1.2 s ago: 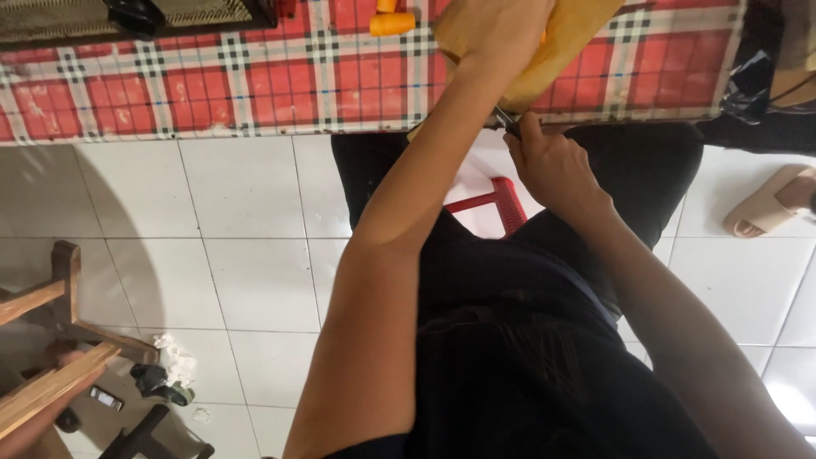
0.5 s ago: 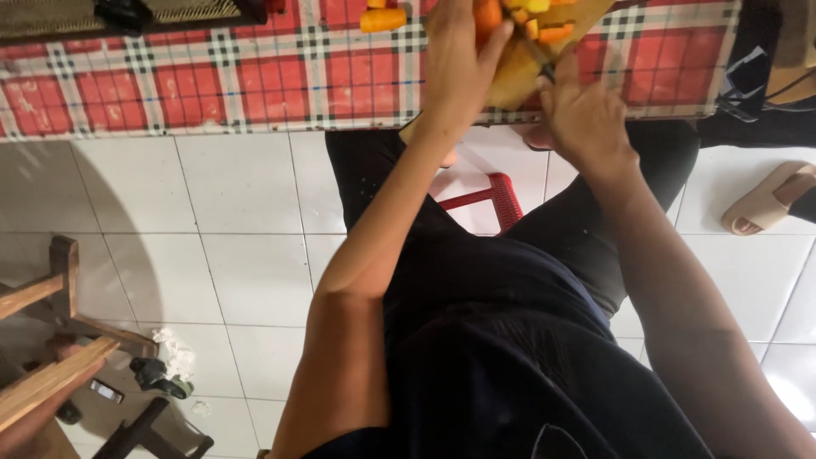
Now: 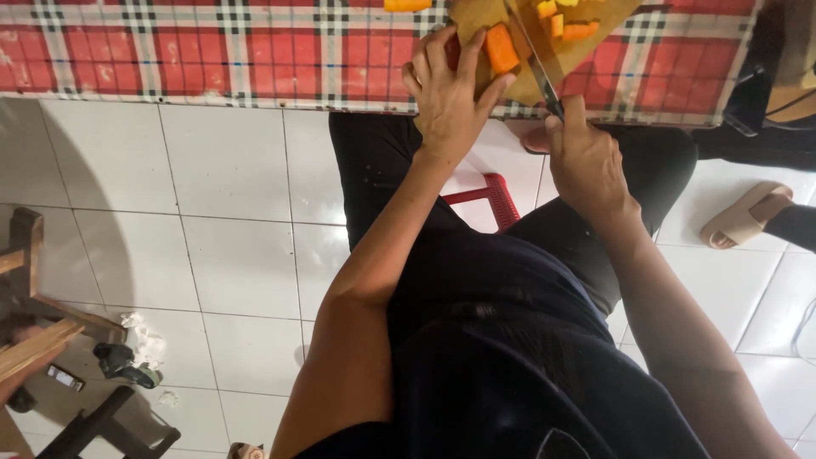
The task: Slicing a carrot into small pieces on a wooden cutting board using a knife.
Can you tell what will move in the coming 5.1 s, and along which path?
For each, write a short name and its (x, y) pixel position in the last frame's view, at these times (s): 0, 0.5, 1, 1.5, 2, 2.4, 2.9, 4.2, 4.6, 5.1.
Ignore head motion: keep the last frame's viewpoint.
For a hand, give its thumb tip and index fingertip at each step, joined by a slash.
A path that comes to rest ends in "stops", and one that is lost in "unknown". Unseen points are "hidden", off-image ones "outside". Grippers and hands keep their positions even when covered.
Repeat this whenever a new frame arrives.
kitchen knife: (538, 70) (524, 71) (525, 64) (517, 61) (511, 66) (510, 62) (504, 57) (533, 81) (536, 72) (532, 82)
left hand: (513, 76)/(483, 31) (513, 69)/(480, 31) (506, 70)/(482, 34) (504, 68)/(480, 32) (504, 72)/(482, 38) (499, 68)/(484, 40) (497, 68)/(487, 46) (497, 68)/(489, 37) (500, 74)/(491, 49) (503, 74)/(491, 59)
right hand: (552, 119)/(563, 123) (537, 120)/(549, 131) (539, 119)/(555, 124) (520, 113)/(552, 75) (524, 117)/(541, 118) (536, 116)/(536, 113) (512, 106)/(533, 74) (538, 132)/(557, 133) stops

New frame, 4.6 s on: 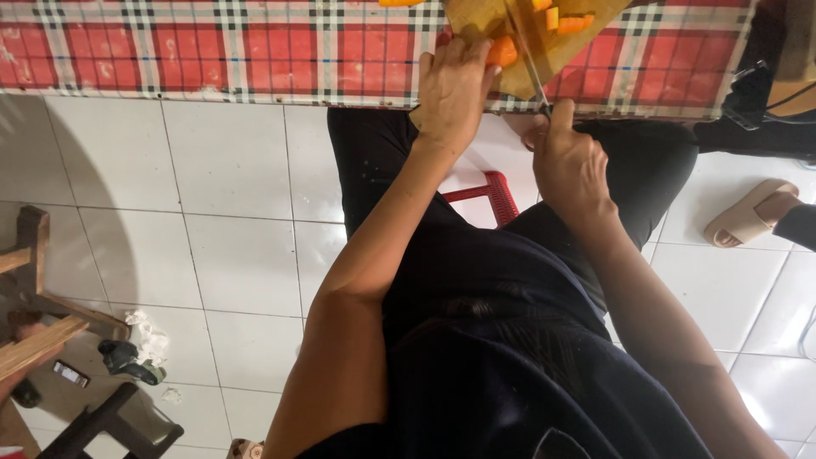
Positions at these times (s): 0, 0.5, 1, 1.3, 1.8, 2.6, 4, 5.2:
kitchen knife: (530, 66) (526, 76) (526, 68) (522, 70) (517, 72) (518, 72) (517, 69) (506, 68)
left hand: (495, 68)/(486, 44) (498, 69)/(486, 53) (498, 68)/(488, 52) (498, 67)/(490, 53) (500, 64)/(486, 56) (486, 69)/(474, 63) (490, 64)/(482, 57) (494, 64)/(484, 57)
right hand: (539, 123)/(553, 132) (535, 126)/(550, 133) (534, 125)/(552, 132) (524, 120)/(542, 125) (526, 126)/(546, 128) (531, 125)/(555, 131) (518, 122)/(552, 126) (506, 119)/(546, 76)

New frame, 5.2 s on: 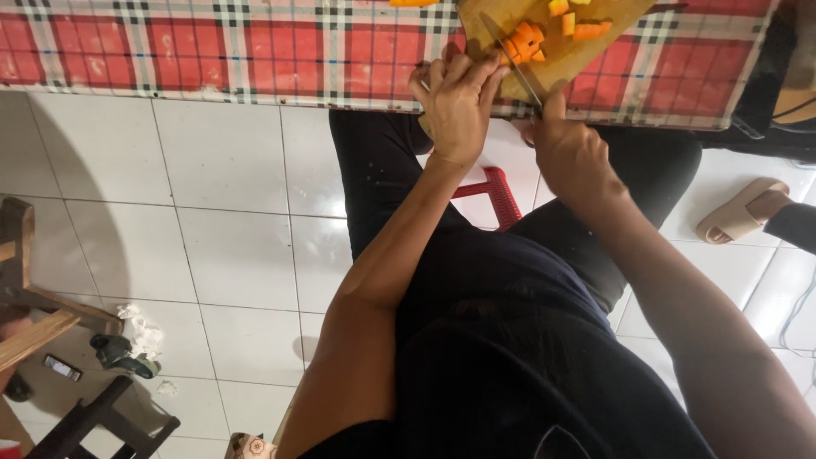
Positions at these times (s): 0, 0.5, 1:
kitchen knife: (520, 77) (553, 77) (528, 110)
thick carrot piece: (520, 45) (550, 39) (550, 39)
wooden cutting board: (560, 18) (560, 18) (597, 5)
left hand: (508, 72)/(497, 64) (501, 75)/(490, 29) (502, 151)/(482, 115)
right hand: (518, 128)/(561, 87) (551, 136)/(582, 136) (553, 148)/(562, 122)

